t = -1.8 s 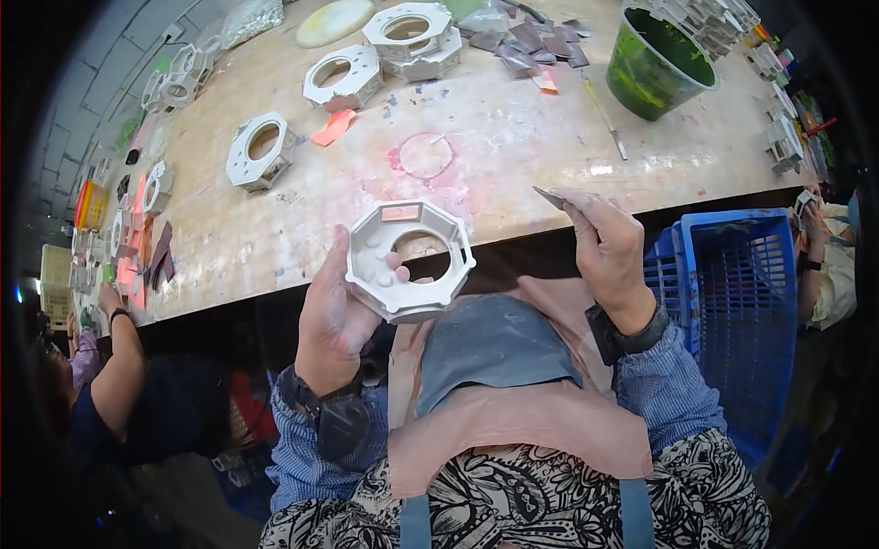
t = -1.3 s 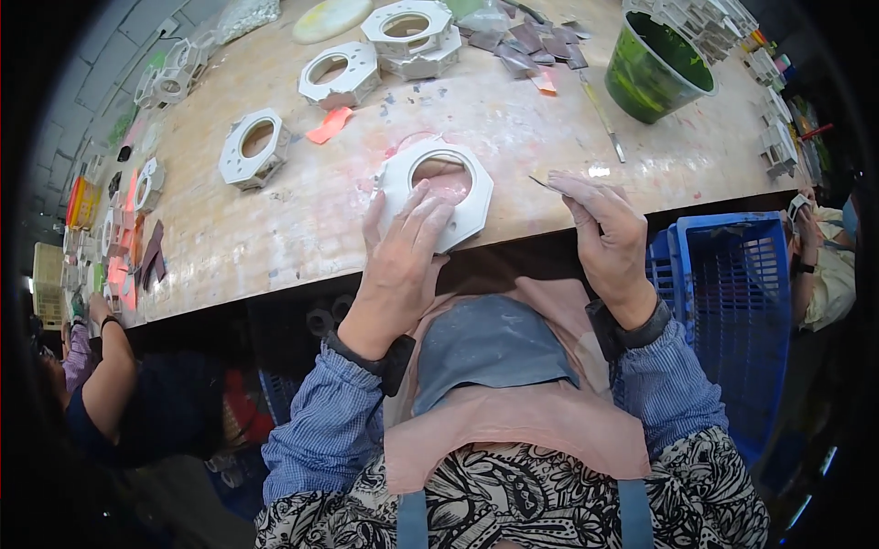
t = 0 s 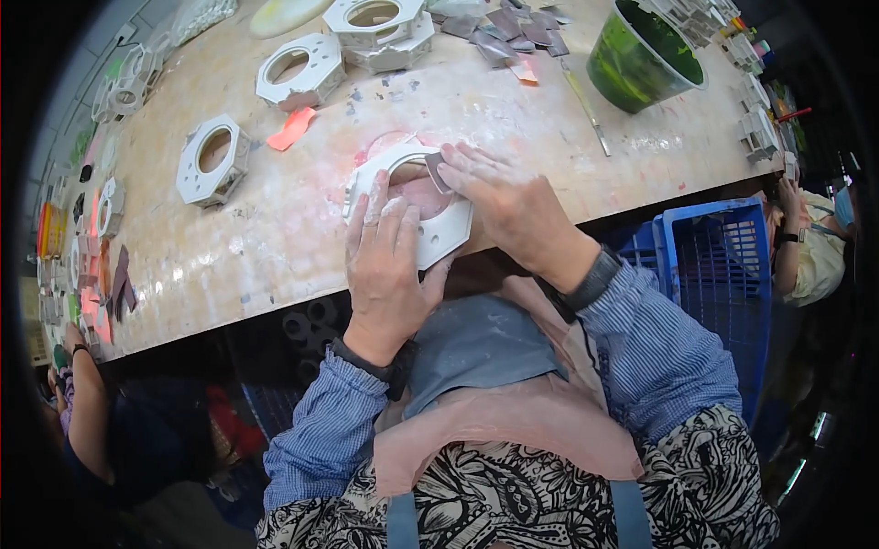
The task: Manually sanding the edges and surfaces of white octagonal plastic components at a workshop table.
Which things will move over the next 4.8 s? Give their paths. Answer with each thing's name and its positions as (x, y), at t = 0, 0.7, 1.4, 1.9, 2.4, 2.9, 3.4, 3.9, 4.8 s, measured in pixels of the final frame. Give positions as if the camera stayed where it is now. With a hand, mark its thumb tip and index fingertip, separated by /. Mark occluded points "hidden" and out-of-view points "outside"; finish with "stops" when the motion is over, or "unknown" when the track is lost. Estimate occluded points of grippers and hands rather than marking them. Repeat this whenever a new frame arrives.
white octagonal plastic housing: (409, 203) (407, 204) (407, 202) (409, 205) (409, 204) (406, 205) (408, 203) (412, 203) (358, 228)
small dark sandpaper piece: (439, 173) (449, 183) (454, 193) (458, 209) (432, 160) (453, 211) (438, 191) (488, 279) (512, 279)
left hand: (440, 249)/(416, 209) (438, 250)/(414, 209) (439, 249)/(412, 206) (444, 248)/(416, 206) (444, 250)/(415, 207) (441, 246)/(415, 205) (439, 247)/(413, 206) (446, 243)/(420, 207) (299, 218)/(349, 205)
right hand: (480, 209)/(456, 176) (478, 219)/(462, 176) (483, 224)/(466, 182) (495, 226)/(469, 190) (465, 199)/(449, 161) (477, 228)/(460, 189) (473, 227)/(453, 190) (524, 288)/(497, 272) (533, 283)/(517, 269)

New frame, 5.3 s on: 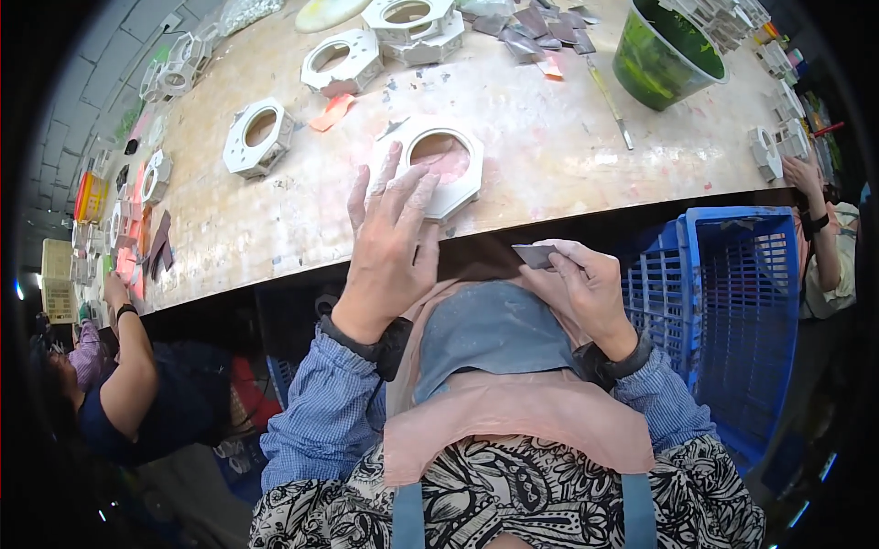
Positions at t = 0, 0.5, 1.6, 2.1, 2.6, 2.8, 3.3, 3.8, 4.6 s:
small dark sandpaper piece: (536, 255) (529, 262) (468, 178) (453, 131) (473, 178) (452, 136) (480, 182) (477, 136) (468, 148)
left hand: (426, 228)/(440, 176) (445, 219)/(461, 186) (471, 225)/(459, 194) (481, 224)/(468, 195) (473, 230)/(463, 195) (475, 223)/(463, 192) stops
right hand: (554, 258)/(543, 243) (548, 265)/(533, 252) (501, 208)/(478, 176) (487, 162)/(462, 131) (505, 198)/(478, 168) (489, 171)/(466, 142) (510, 206)/(487, 175) (496, 150)/(488, 132) (493, 174)/(485, 142)

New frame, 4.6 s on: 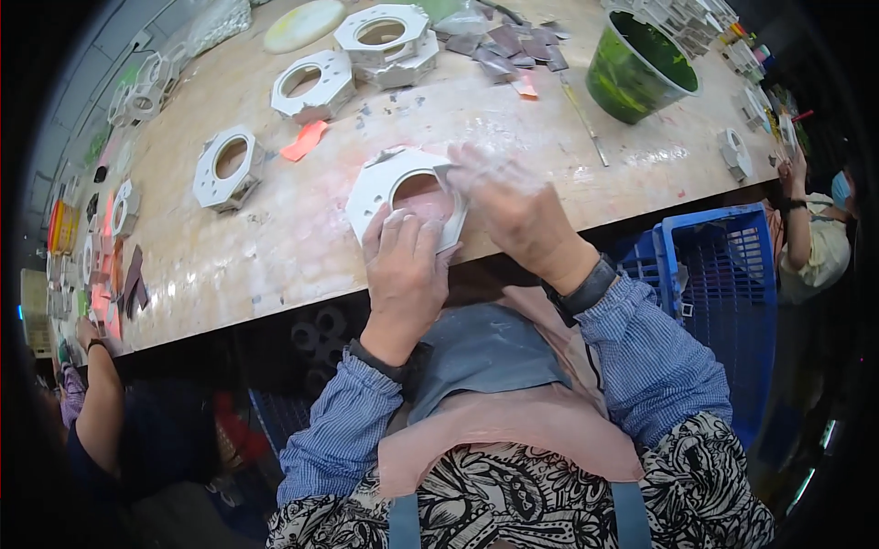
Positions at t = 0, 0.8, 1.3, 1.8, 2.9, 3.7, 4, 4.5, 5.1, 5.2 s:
white octagonal plastic housing: (407, 203) (404, 203) (409, 203) (400, 202) (410, 203) (394, 204) (361, 303) (361, 320) (380, 224) (379, 226)
small dark sandpaper piece: (448, 176) (434, 177) (463, 193) (372, 187) (480, 147) (544, 198) (550, 225) (558, 226) (554, 227) (546, 229)
left hand: (451, 248)/(438, 222) (451, 251)/(439, 223) (458, 251)/(444, 223) (455, 248)/(440, 218) (452, 250)/(441, 223) (384, 225)/(375, 220) (303, 307)/(319, 311) (297, 319)/(323, 326) (418, 255)/(396, 226) (377, 246)/(344, 221)
right hand: (474, 201)/(465, 168) (473, 200)/(444, 175) (508, 215)/(471, 190) (410, 198)/(381, 191) (509, 162)/(487, 146) (559, 197)/(555, 187) (573, 225)/(569, 213) (580, 226)/(578, 210) (573, 227)/(571, 213) (566, 227)/(563, 214)

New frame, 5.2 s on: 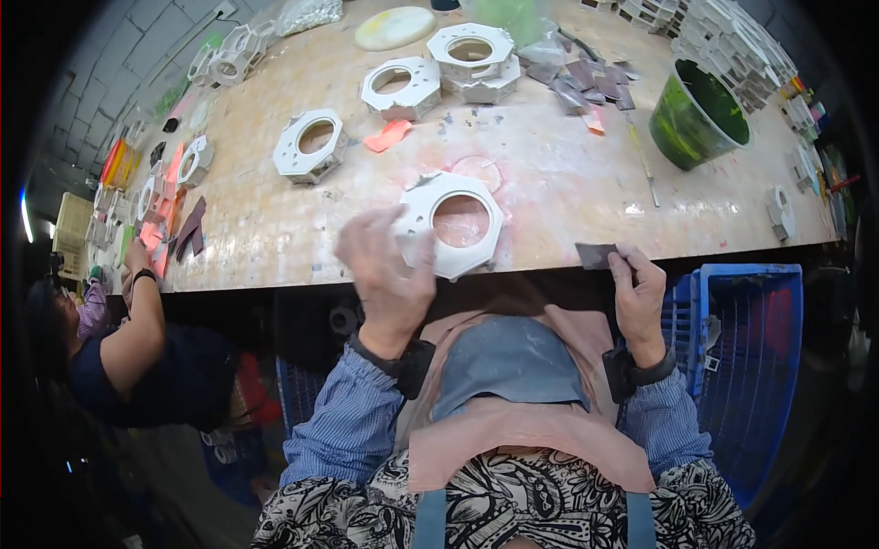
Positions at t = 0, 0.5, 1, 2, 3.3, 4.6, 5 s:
white octagonal plastic housing: (448, 224) (452, 226) (458, 240) (449, 257) (446, 235) (446, 248) (447, 248)
small dark sandpaper piece: (595, 255) (500, 265) (510, 269) (512, 272) hidden (480, 252) (479, 249)
left hand: (443, 241)/(417, 212) (415, 229)/(404, 214) (411, 244)/(408, 220) (389, 237)/(393, 249) (414, 262)/(411, 232) (434, 265)/(431, 252) (434, 263)/(431, 253)
right hand: (613, 256)/(612, 245) (519, 260)/(506, 251) (529, 264)/(517, 253) (533, 262)/(519, 249) (497, 346)/(495, 338) (505, 285)/(485, 244) (504, 288)/(488, 251)

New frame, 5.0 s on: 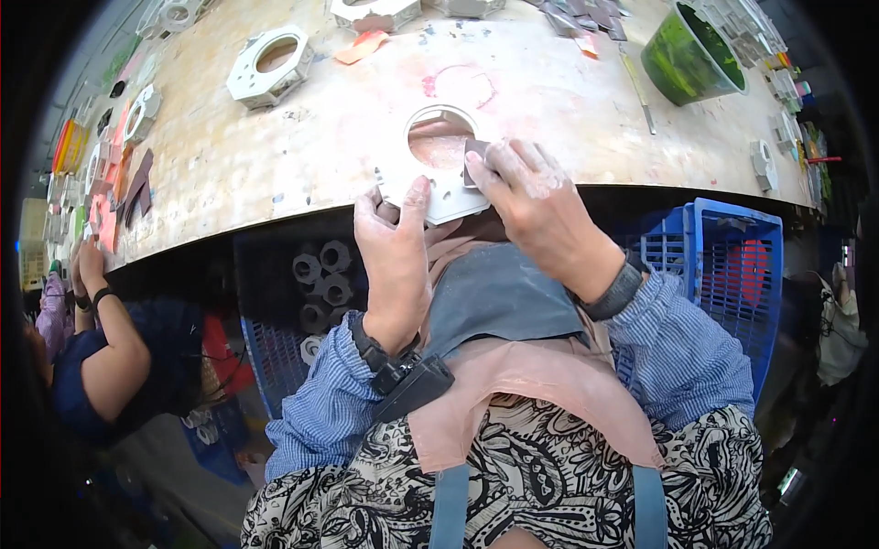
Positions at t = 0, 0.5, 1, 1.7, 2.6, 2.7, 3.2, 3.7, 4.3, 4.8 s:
white octagonal plastic housing: (435, 163) (438, 160) (440, 161) (437, 156) (428, 162) (426, 162) (404, 160) (401, 153) (394, 155) (408, 156)
small dark sandpaper piece: (475, 162) (479, 162) (484, 177) (479, 145) (494, 156) (462, 210) (577, 137) (579, 132) (574, 135) (565, 131)
left hand: (422, 179)/(414, 171) (425, 174)/(411, 173) (426, 175)/(411, 171) (425, 176)/(412, 172) (411, 183)/(401, 174) (407, 185)/(396, 176) (386, 194)/(376, 173) (376, 176)/(374, 165) (371, 175)/(373, 165) (394, 205)/(393, 167)
right hand: (504, 206)/(487, 164) (503, 208)/(488, 169) (501, 207)/(485, 169) (499, 165)/(478, 142) (523, 193)/(504, 161) (495, 222)/(482, 201) (577, 150)/(576, 134) (582, 142)/(589, 134) (577, 145)/(581, 137) (566, 143)/(569, 132)

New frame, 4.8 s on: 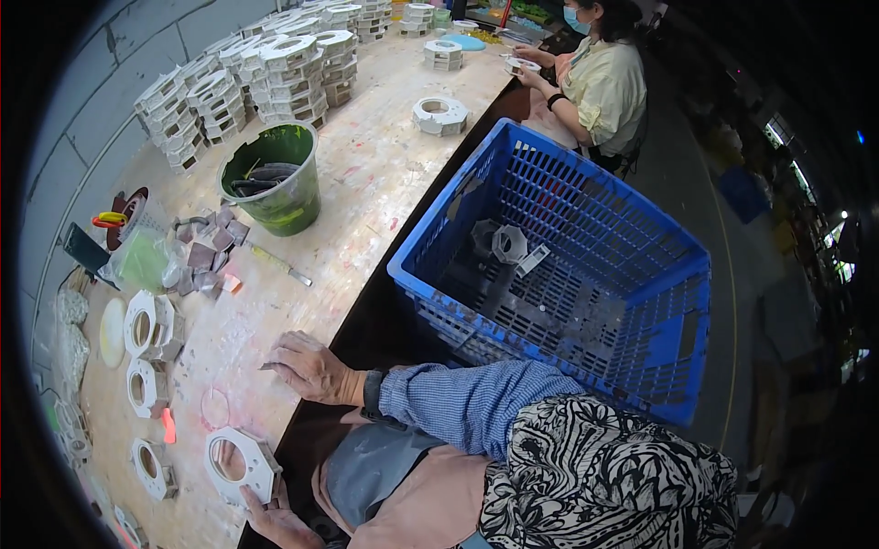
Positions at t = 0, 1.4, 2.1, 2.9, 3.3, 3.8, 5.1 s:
white octagonal plastic housing: (242, 465) (247, 457) (246, 456) (250, 458) (247, 456) (233, 475) (244, 508)
small dark sandpaper piece: (271, 366) (280, 476) (262, 471) (277, 484) (263, 409) (280, 416) (297, 389)
left hand: (264, 495)/(244, 477) (249, 478)/(252, 472) (249, 477)/(252, 475) (251, 478)/(254, 476) (252, 479)/(252, 473) (249, 497)/(234, 495) (270, 522)/(244, 515)
right hand: (280, 371)/(273, 363) (295, 460)/(268, 464) (286, 464)/(258, 461) (299, 478)/(268, 476) (274, 405)/(261, 405) (280, 411)/(276, 411) (298, 381)/(294, 382)

